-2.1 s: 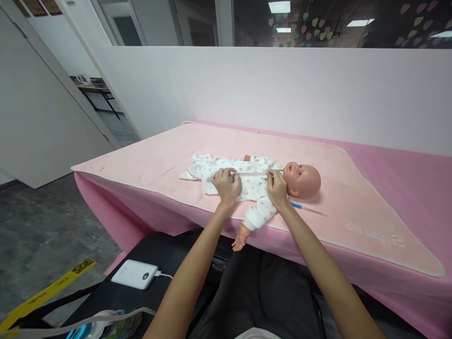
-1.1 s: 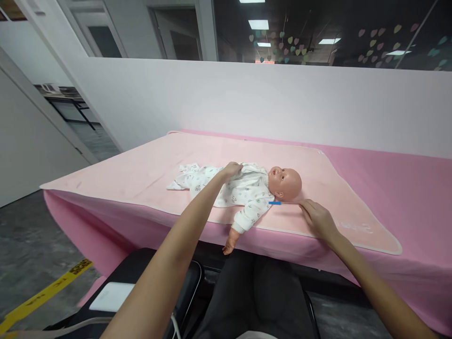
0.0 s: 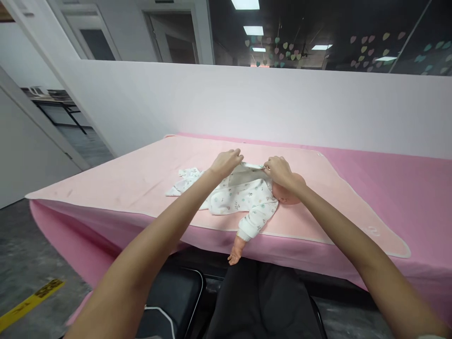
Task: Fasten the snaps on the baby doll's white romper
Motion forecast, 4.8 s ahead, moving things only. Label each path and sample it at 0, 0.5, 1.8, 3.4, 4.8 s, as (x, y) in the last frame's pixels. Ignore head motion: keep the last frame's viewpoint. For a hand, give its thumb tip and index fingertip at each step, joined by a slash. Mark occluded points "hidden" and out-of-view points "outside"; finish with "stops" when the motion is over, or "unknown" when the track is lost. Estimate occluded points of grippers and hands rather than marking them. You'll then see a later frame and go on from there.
left hand: (231, 162)/(238, 163) (242, 168)/(245, 167) (244, 169)/(241, 173) (242, 169)/(240, 172) (263, 174)/(259, 176)

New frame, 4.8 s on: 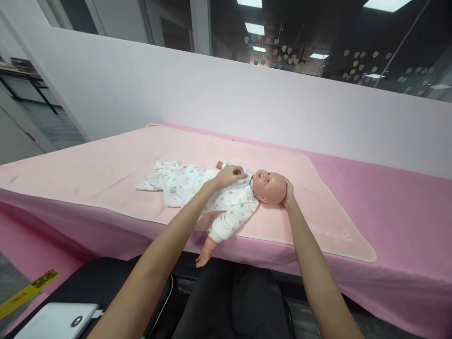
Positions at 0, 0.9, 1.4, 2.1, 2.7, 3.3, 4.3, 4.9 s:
right hand: (282, 176)/(270, 177) (261, 171)/(258, 177) (239, 175)/(237, 172) (293, 218)/(287, 224) (244, 189)/(240, 182) (244, 188)/(235, 185) (244, 186)/(238, 182) (244, 185)/(241, 180)

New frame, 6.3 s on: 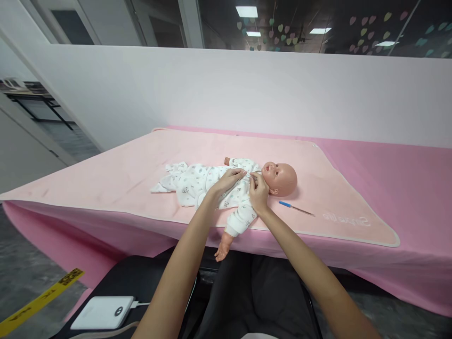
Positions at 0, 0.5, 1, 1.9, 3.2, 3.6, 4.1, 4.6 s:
left hand: (248, 174)/(242, 179) (248, 173)/(246, 179) (249, 173)/(248, 176) (247, 178)/(248, 177) (247, 175)/(248, 176) (248, 176)/(248, 177) (247, 176)/(247, 177) (229, 184)/(230, 179)
right hand: (252, 178)/(249, 175) (252, 178)/(246, 174) (249, 178)/(247, 177) (252, 178)/(250, 177) (250, 180)/(247, 179) (251, 178)/(248, 177) (252, 178)/(249, 177) (245, 182)/(236, 181)

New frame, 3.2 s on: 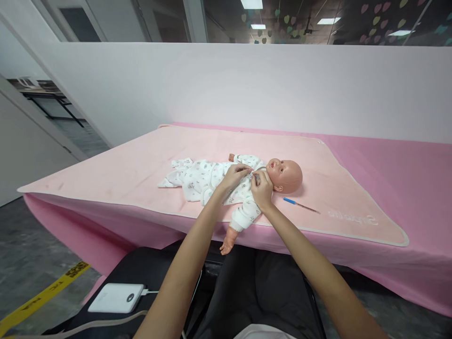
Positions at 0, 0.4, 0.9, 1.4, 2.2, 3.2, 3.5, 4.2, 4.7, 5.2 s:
left hand: (251, 172)/(252, 172) (252, 172)/(253, 173) (251, 172)/(252, 174) (234, 180)/(235, 175) (230, 177)/(234, 174) (228, 178)/(232, 175) (229, 177)/(233, 174) (230, 177)/(232, 178) (235, 178)/(235, 174) (235, 178)/(235, 178)
right hand: (254, 176)/(251, 175) (256, 174)/(253, 173) (257, 174)/(253, 174) (250, 178)/(241, 177) (239, 175)/(237, 177) stops

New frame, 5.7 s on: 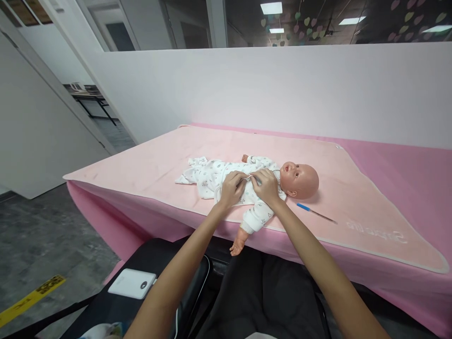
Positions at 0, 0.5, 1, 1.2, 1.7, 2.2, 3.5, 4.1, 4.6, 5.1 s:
left hand: (245, 180)/(249, 179) (247, 179)/(247, 181) (246, 179)/(247, 177) (248, 180)/(249, 177) (233, 184)/(236, 178) (227, 180)/(230, 174) (236, 185)/(236, 182) (235, 184)/(236, 182) stops
right hand: (252, 177)/(249, 178) (254, 176)/(249, 177) (255, 176)/(250, 176) (256, 175)/(252, 175) (243, 182)/(239, 182) (238, 182)/(237, 181) (240, 177)/(238, 180) stops

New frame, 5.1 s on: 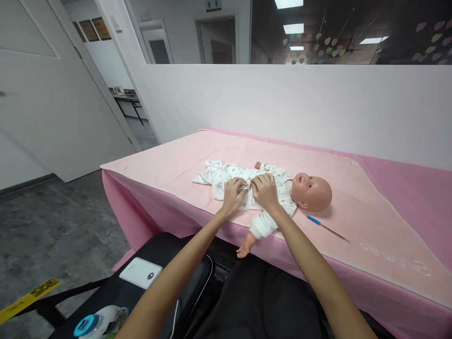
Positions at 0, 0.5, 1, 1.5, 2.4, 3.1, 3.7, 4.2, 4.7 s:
thermometer with blue end: (327, 228) (327, 228) (327, 228) (327, 228) (327, 228) (335, 221) (321, 209) (299, 150) (382, 126)
left hand: (245, 188)/(248, 188) (237, 185)/(236, 189) (250, 186)/(251, 186) (248, 183)/(246, 182) (238, 182)/(239, 180) (237, 181)/(236, 173) (236, 181)/(234, 172) stops
right hand: (253, 182)/(250, 184) (254, 181)/(251, 183) (255, 182)/(253, 184) (259, 181)/(255, 183) (294, 216)/(291, 211) (342, 218)/(341, 220) (312, 209)/(320, 220) (266, 172)/(264, 180) (313, 129)/(300, 161)

